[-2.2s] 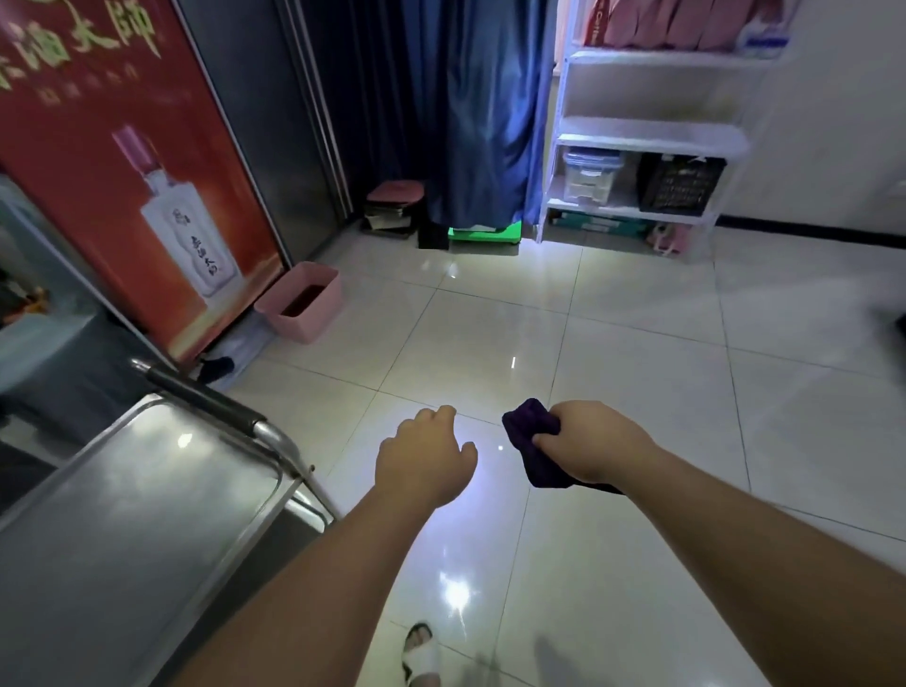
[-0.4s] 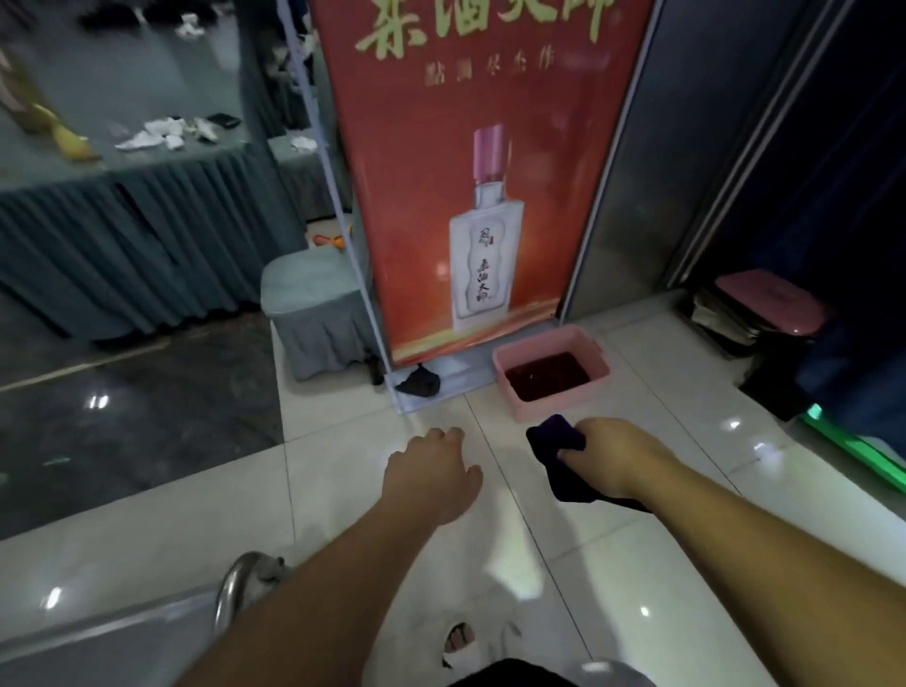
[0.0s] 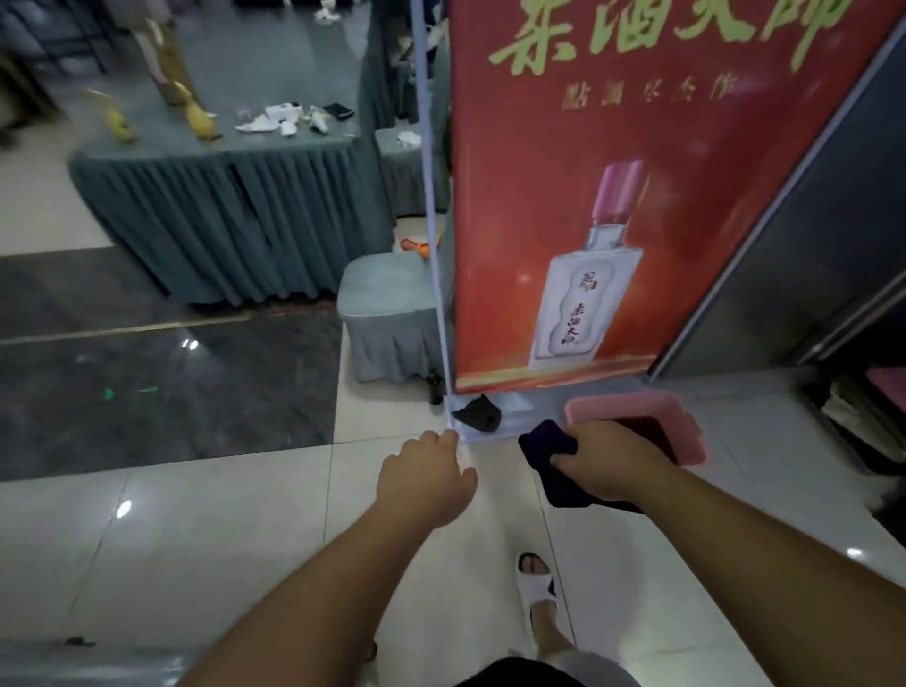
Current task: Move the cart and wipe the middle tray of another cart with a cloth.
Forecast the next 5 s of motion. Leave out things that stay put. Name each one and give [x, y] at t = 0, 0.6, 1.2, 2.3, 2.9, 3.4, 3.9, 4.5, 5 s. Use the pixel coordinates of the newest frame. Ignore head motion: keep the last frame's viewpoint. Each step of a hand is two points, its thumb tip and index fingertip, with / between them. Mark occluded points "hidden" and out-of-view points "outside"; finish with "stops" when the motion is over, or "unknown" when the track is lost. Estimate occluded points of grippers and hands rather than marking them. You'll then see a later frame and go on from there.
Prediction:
dark purple cloth: [553, 465] [418, 328] [227, 311] [23, 462] [51, 517] [143, 521] [214, 546] [261, 607] [299, 657]
left hand: [471, 464]/[451, 435] [357, 368]/[332, 367] [170, 352]/[148, 357] [45, 513]/[29, 556] [113, 512]/[124, 553] [220, 499]/[237, 527] [268, 525]/[286, 545] [301, 589]/[309, 610] [316, 619]/[317, 644]
right hand: [559, 457]/[574, 470] [418, 317]/[429, 320] [223, 302]/[238, 303] [11, 462]/[21, 454] [43, 523]/[47, 523] [142, 528]/[139, 525] [211, 550]/[207, 548] [260, 611]/[257, 612] [298, 656]/[292, 670]

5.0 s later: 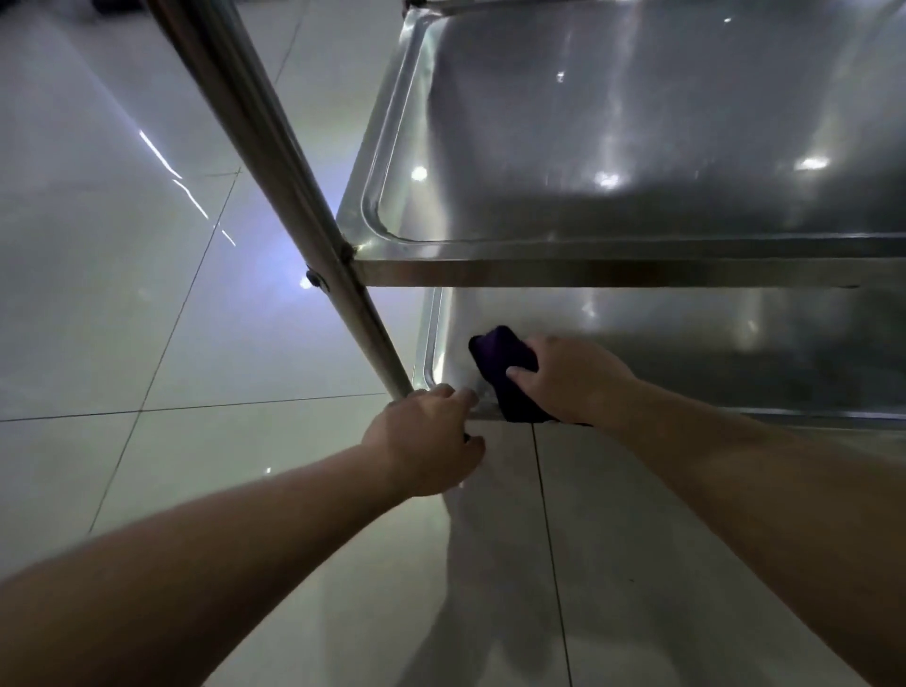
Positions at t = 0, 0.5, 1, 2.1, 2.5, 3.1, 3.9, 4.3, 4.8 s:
dark purple cloth: [507, 373] [454, 373] [463, 346] [536, 357] [719, 348] [475, 348] [509, 283] [466, 350] [597, 376]
left hand: [482, 431]/[477, 392] [414, 397]/[393, 384] [410, 357]/[413, 375] [406, 358]/[406, 376] [409, 361]/[412, 380] [410, 363]/[409, 382] [413, 361]/[414, 382] [407, 365]/[410, 381] [406, 367]/[413, 378]
right hand: [504, 366]/[518, 356] [457, 369]/[462, 343] [421, 363]/[416, 335] [506, 372]/[508, 339] [684, 336]/[708, 322] [440, 379]/[432, 346] [480, 292]/[488, 259] [431, 381]/[414, 355] [581, 397]/[569, 356]

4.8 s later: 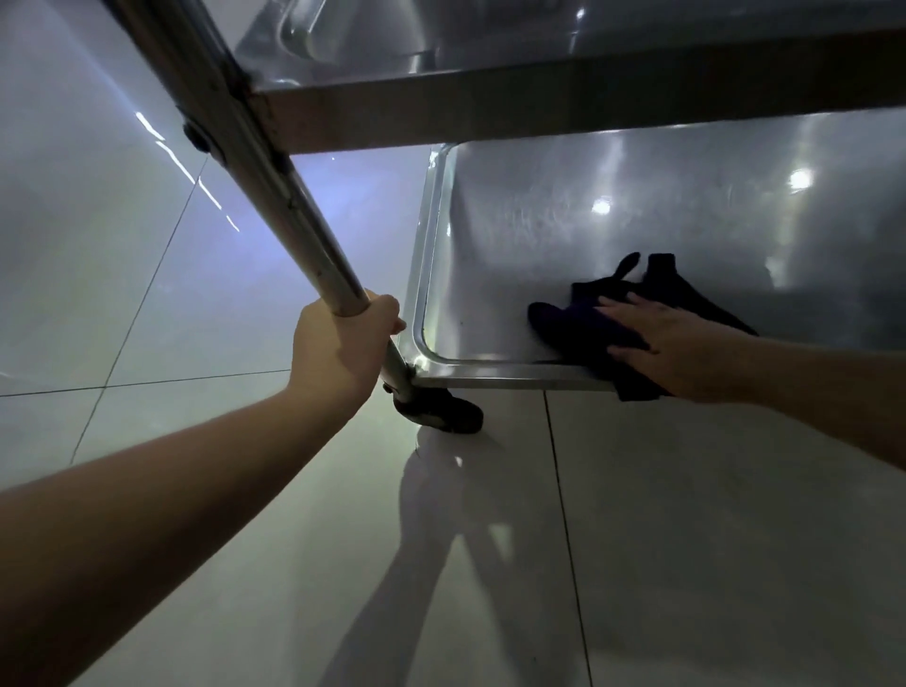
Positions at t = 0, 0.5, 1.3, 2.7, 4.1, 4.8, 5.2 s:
dark purple cloth: [630, 323] [711, 324] [731, 314] [821, 271] outside outside outside
left hand: [381, 308]/[391, 325] [440, 454]/[424, 463] [619, 329]/[612, 314] [664, 311]/[643, 279] [671, 307]/[639, 280] stops
right hand: [609, 350]/[593, 301] [691, 348]/[679, 302] [698, 336]/[677, 298] [784, 281]/[762, 256] outside [875, 313]/[847, 273] outside

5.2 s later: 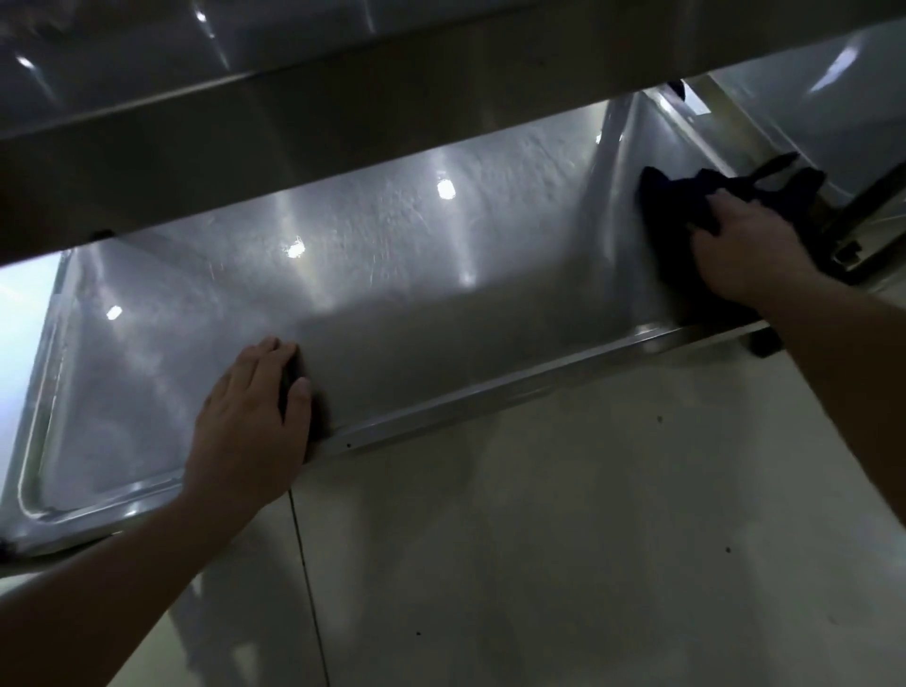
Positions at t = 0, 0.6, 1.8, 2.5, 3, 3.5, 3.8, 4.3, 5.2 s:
dark purple cloth: [722, 234] [399, 328] [371, 428] [339, 635] hidden hidden hidden hidden hidden
left hand: [301, 381]/[288, 350] [297, 381]/[289, 346] [290, 378]/[289, 347] [146, 626]/[198, 551] unknown
right hand: [690, 233]/[700, 207] [380, 366]/[361, 328] [354, 429]/[378, 426] [276, 581]/[305, 609] unknown

